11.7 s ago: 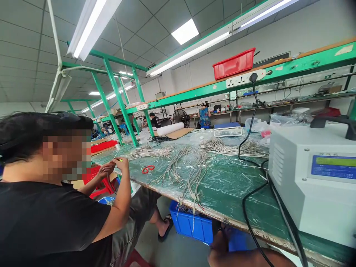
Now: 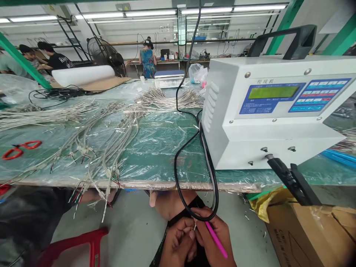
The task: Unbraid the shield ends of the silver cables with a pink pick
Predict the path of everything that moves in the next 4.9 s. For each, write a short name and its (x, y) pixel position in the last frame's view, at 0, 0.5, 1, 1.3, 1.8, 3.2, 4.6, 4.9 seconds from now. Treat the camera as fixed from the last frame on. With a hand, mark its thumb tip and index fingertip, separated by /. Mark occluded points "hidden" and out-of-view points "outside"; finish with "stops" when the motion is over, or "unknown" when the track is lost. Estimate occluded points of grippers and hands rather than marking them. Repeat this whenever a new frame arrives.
pink pick: (214, 236) (225, 251) (219, 254) (217, 255) (214, 258) (220, 259) (224, 265) (221, 257)
silver braided cable: (194, 229) (189, 225) (191, 224) (190, 224) (191, 223) (192, 225) (193, 227) (194, 228)
left hand: (195, 230)/(200, 233) (192, 226)/(196, 219) (193, 225)/(197, 219) (194, 225)/(198, 218) (196, 223)/(200, 221) (193, 225)/(198, 233) (198, 229)/(198, 232) (198, 228)/(199, 230)
right hand: (195, 215)/(191, 214) (208, 227)/(199, 231) (201, 231)/(201, 250) (201, 230)/(202, 251) (199, 232)/(194, 237) (204, 238)/(198, 253) (210, 241)/(203, 256) (208, 234)/(203, 251)

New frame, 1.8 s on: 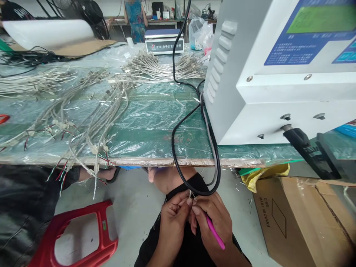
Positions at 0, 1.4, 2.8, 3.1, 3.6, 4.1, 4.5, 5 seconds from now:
pink pick: (212, 228) (219, 229) (224, 235) (220, 227) (222, 229) (215, 237) (222, 236) (222, 220)
silver braided cable: (190, 197) (190, 199) (191, 201) stops
left hand: (195, 198)/(198, 195) (191, 199)/(196, 206) (196, 203)/(196, 205) (196, 202)/(197, 204) (197, 203)/(196, 203) (197, 205)/(187, 193) (198, 203)/(187, 192) (198, 200)/(186, 190)
right hand: (197, 205)/(192, 210) (203, 211)/(196, 224) (210, 214)/(201, 227) (207, 207)/(202, 222) (209, 208)/(202, 224) (197, 213)/(196, 224) (205, 212)/(200, 226) (208, 199)/(204, 214)

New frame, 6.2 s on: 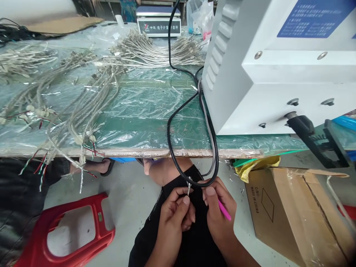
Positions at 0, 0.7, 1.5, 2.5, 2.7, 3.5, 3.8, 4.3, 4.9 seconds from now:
pink pick: (222, 207) (219, 224) (217, 219) (218, 226) (218, 224) (218, 226) (217, 224) (219, 211) (223, 226)
right hand: (208, 187)/(200, 191) (205, 202)/(199, 212) (203, 198)/(197, 205) (205, 204)/(198, 215) (204, 201)/(197, 212) (204, 203)/(198, 215) (204, 200)/(198, 212) (207, 188)/(201, 198) (209, 205)/(201, 216)

